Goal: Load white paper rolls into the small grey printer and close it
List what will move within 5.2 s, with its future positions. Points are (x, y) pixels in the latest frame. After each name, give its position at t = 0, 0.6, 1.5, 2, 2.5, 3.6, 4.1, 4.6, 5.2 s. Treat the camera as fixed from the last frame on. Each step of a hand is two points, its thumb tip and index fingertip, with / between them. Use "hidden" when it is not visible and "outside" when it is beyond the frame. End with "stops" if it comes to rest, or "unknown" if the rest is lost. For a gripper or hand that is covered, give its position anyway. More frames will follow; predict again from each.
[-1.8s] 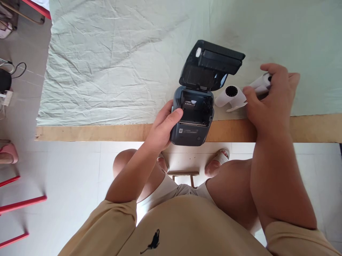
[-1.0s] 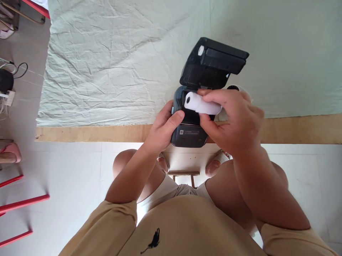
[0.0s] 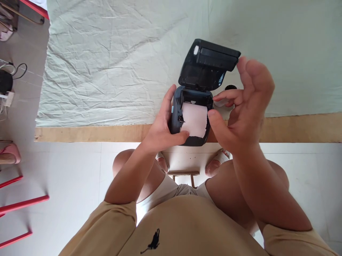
white paper roll with narrow core: (194, 116) hidden hidden (191, 123) (197, 117) (289, 82) (267, 84) stops
white paper roll with wide black core: (229, 92) (229, 92) (229, 92) (229, 92) (229, 92) (229, 92) (229, 92) (227, 99) (222, 104)
left hand: (195, 134)/(179, 86) (187, 124)/(180, 95) (164, 92)/(177, 109) (169, 95)/(184, 108) (182, 112)/(190, 111) (178, 107)/(185, 108) (176, 107)/(184, 108) (178, 106)/(185, 108) (178, 106)/(185, 109)
right hand: (212, 114)/(235, 70) (199, 108)/(226, 129) (195, 120)/(216, 128) (203, 110)/(226, 128) (210, 105)/(201, 112) (253, 84)/(273, 76) (230, 101)/(233, 82) (221, 105)/(220, 90) (216, 111)/(216, 99)

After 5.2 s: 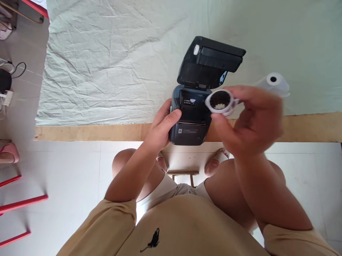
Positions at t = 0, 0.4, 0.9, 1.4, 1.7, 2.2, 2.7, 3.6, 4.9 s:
white paper roll with wide black core: (221, 102) (195, 107) (191, 111) (194, 115) (195, 115) (194, 123) hidden hidden hidden
left hand: (178, 104)/(184, 108) (178, 105)/(186, 108) (187, 135)/(178, 88) (178, 144)/(178, 88) (183, 134)/(181, 89) (184, 131)/(184, 91) (187, 133)/(184, 86) (174, 125)/(178, 92) (164, 95)/(184, 106)
right hand: (215, 110)/(215, 97) (199, 106)/(188, 115) (198, 129)/(190, 124) (194, 121)/(212, 100) (195, 122)/(231, 65) (198, 121)/(204, 82) (196, 121)/(200, 87) (196, 120)/(193, 96) (197, 117)/(197, 83)

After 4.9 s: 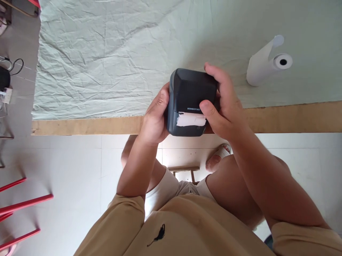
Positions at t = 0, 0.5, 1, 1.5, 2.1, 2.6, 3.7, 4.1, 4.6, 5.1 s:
white paper roll with narrow core: (270, 68) (270, 68) (270, 68) (270, 68) (270, 68) (270, 68) (273, 69) (270, 71) (268, 73) (237, 81)
white paper roll with wide black core: hidden hidden hidden (192, 100) (203, 93) hidden (229, 83) stops
left hand: (161, 81)/(184, 95) (159, 78)/(166, 112) (172, 79)/(181, 101) (176, 80)/(184, 98) (173, 81)/(181, 91) (173, 81)/(178, 89) (174, 82)/(180, 90) (169, 88)/(181, 90) (171, 92)/(181, 89) (177, 96)/(184, 87)
right hand: (198, 105)/(198, 68) (190, 119)/(196, 72) (191, 117)/(202, 73) (214, 73)/(217, 84) (207, 99)/(199, 79) unknown

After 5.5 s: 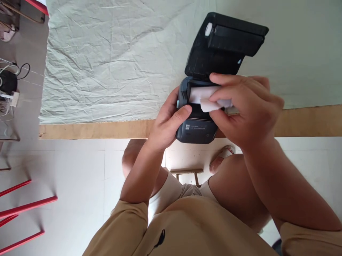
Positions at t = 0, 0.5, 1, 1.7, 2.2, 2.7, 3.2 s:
white paper roll with narrow core: (206, 97) (201, 109) hidden hidden hidden hidden hidden
left hand: (188, 105)/(194, 89) (195, 124)/(184, 74) (192, 122)/(184, 78) (189, 102)/(190, 94) (197, 109)/(194, 97) (199, 94)/(197, 93) (201, 96)/(196, 96)
right hand: (217, 97)/(210, 105) (227, 112)/(226, 97) (225, 106)/(235, 126) (194, 101)/(225, 122) (190, 115)/(231, 120) (200, 102)/(229, 121) (198, 103)/(228, 122)

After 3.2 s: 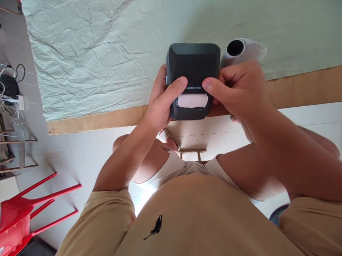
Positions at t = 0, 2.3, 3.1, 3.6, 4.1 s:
white paper roll with narrow core: hidden hidden (192, 78) (196, 88) (318, 10)
left hand: (188, 68)/(186, 72) (161, 54)/(184, 73) (177, 70)/(185, 74) (177, 72)/(185, 75) (175, 72)/(183, 74)
right hand: (189, 80)/(222, 98) (194, 91)/(229, 101) (218, 43)/(238, 61) (203, 92)/(198, 85) (274, 37)/(274, 24)

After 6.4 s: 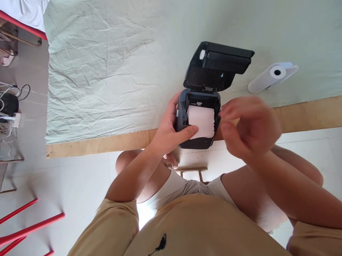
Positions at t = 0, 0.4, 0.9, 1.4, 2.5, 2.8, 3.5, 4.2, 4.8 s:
white paper roll with wide black core: (201, 118) (201, 128) hidden hidden (199, 114) (201, 116) (257, 86) (230, 93) (230, 93)
left hand: (198, 130)/(186, 92) (199, 137)/(188, 94) (187, 117)/(186, 97) (177, 98)/(194, 100) (184, 104)/(191, 106) (192, 107)/(195, 109) (185, 99)/(190, 106) (186, 100)/(190, 107) (188, 102)/(191, 106)
right hand: (219, 123)/(220, 121) (241, 106)/(229, 79) (204, 117)/(203, 92) (205, 117)/(205, 91) (236, 93)/(248, 99) (209, 108)/(204, 113) (229, 90)/(241, 87) (255, 80)/(280, 62) (249, 93)/(261, 59)

